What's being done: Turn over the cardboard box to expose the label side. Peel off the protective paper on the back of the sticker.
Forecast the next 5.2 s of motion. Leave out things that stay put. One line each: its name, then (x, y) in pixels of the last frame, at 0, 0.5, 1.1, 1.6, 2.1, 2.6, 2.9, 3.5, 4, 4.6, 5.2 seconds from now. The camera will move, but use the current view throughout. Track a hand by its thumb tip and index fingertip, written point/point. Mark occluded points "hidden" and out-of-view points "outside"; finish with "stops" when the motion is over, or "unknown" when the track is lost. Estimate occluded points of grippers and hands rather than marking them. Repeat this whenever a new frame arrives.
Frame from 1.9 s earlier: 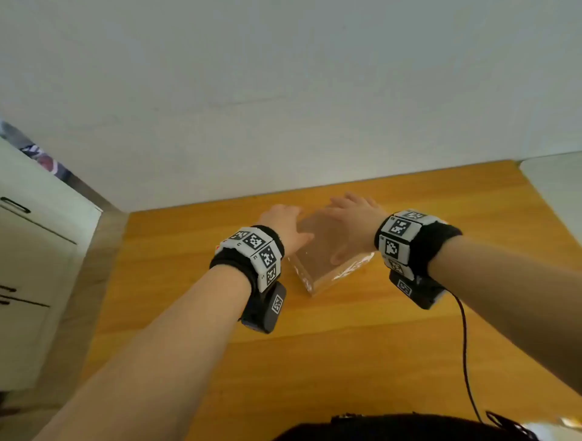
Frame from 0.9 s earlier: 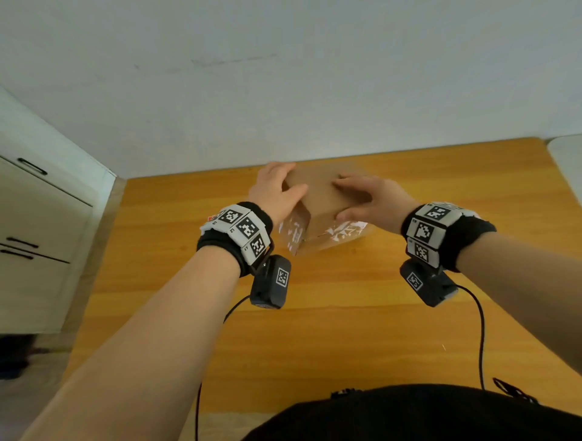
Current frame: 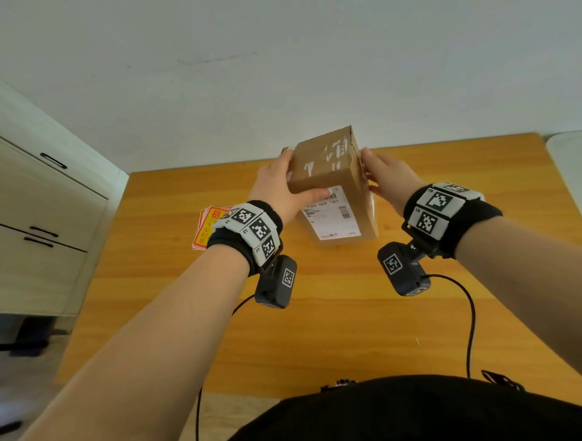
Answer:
brown cardboard box: (333, 185) (330, 200) (323, 209) stops
yellow and red fragile sticker: (212, 227) (212, 227) (212, 227) (212, 227) (219, 228) (222, 228) (221, 223) (226, 170) (264, 189) (305, 183) (308, 190)
white sticker backing paper: hidden hidden hidden hidden hidden hidden hidden hidden (256, 190) (301, 184) (304, 192)
left hand: (331, 190)/(290, 148) (310, 192)/(282, 173) (301, 215)/(297, 180) (282, 211)/(281, 186) (211, 243)/(210, 236) (212, 254)/(219, 242) (206, 247)/(213, 236) (200, 196)/(195, 199) (250, 156)/(254, 158) (295, 155)/(303, 155) (299, 161)/(308, 161)
right hand: (356, 146)/(353, 165) (341, 181)/(357, 175) (343, 192)/(341, 198) (310, 192)/(322, 161) (230, 232)/(236, 244) (227, 231)/(230, 237) (227, 226)/(229, 229) (231, 176)/(255, 153) (252, 157)/(250, 153) (302, 151)/(298, 144) (308, 159)/(302, 152)

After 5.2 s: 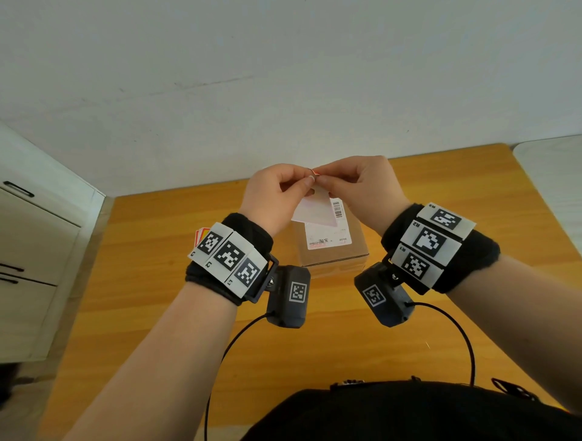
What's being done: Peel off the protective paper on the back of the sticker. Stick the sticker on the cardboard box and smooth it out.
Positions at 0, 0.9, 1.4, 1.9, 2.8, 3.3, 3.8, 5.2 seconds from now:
brown cardboard box: (331, 229) (331, 229) (331, 229) (331, 229) (331, 229) (331, 229) (331, 229) (324, 217)
yellow and red fragile sticker: (316, 204) (314, 205) (313, 206) (304, 191) (242, 201) (222, 207) (252, 179) (356, 184)
white sticker backing paper: (316, 206) (314, 207) (313, 208) (293, 195) (199, 275) (188, 285) hidden (192, 275)
left hand: (309, 176)/(317, 175) (309, 174)/(314, 171) (312, 174)/(317, 177) (282, 195)/(286, 203) (185, 296)/(184, 309) (207, 265)/(194, 282) (249, 194)/(253, 212) (350, 251)/(307, 202)
right hand: (319, 174)/(311, 167) (317, 173)/(310, 168) (319, 173)/(309, 174) (323, 169)/(314, 177) (273, 188)/(270, 191) (257, 195)/(254, 199) (276, 203)/(276, 189) (365, 204)/(364, 208)

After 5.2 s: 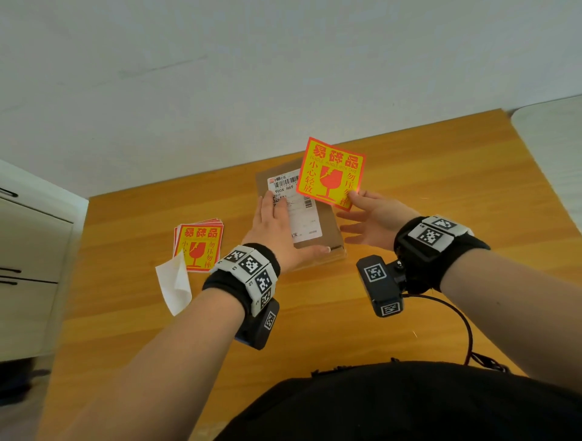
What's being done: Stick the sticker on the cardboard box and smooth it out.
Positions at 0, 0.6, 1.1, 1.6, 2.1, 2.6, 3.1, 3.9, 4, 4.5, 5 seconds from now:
brown cardboard box: (301, 211) (287, 214) (305, 213) (303, 206) stops
yellow and red fragile sticker: (331, 174) (306, 170) (300, 175) (288, 163) (290, 172) (293, 184) (293, 189) (295, 191) (295, 192) (294, 193) (289, 197)
left hand: (328, 248)/(282, 195) (291, 225)/(253, 207) (283, 227)/(280, 220) (267, 198)/(268, 203) (261, 200)/(263, 202) (274, 212)/(267, 199) (274, 214)/(264, 202) (275, 215)/(267, 204) (276, 215)/(266, 204) (274, 216)/(266, 208) (263, 200)/(259, 179)
right hand: (344, 194)/(343, 198) (322, 190)/(316, 190) (322, 190)/(323, 197) (315, 178)/(312, 182) (322, 191)/(343, 153) (328, 196)/(341, 169) (327, 201)/(342, 179) (328, 202)/(342, 182) (328, 202)/(342, 182) (330, 204)/(343, 182) (322, 188)/(331, 159)

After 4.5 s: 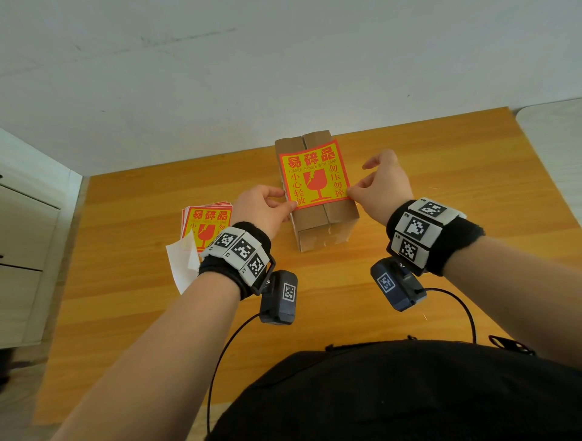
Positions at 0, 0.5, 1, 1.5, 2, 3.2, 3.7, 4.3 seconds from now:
left hand: (294, 197)/(285, 189) (287, 179)/(282, 158) (301, 177)/(294, 148) (302, 176)/(291, 150) (300, 181)/(290, 153) (304, 177)/(278, 154) (291, 182)/(282, 154) (307, 180)/(296, 152)
right hand: (351, 187)/(363, 166) (345, 170)/(354, 142) (313, 177)/(310, 149) (320, 179)/(324, 147) (303, 186)/(311, 153) (309, 184)/(323, 150) (327, 172)/(323, 150) (315, 183)/(311, 155)

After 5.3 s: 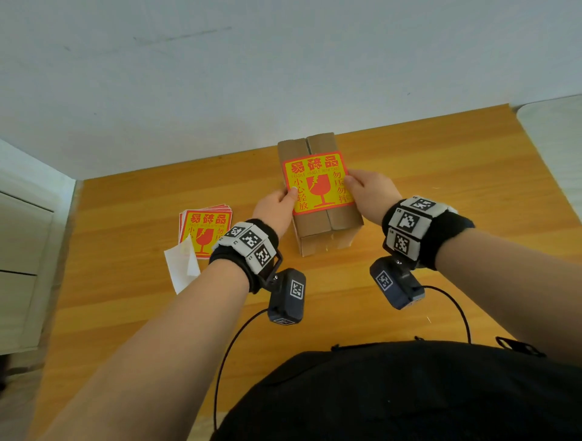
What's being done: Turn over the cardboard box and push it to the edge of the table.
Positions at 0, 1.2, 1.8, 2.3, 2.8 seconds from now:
brown cardboard box: (321, 194) (321, 162) (314, 135) (310, 128) (312, 129)
yellow and red fragile sticker: (318, 183) (351, 185) (341, 161) (335, 157) (339, 149)
left hand: (296, 187)/(289, 188) (305, 183)/(289, 134) (291, 152)/(281, 108) (286, 150)/(274, 104) (293, 136)/(274, 91)
right hand: (346, 175)/(338, 175) (360, 146)/(352, 159) (328, 122)/(331, 132) (318, 117)/(329, 124) (332, 105)/(338, 136)

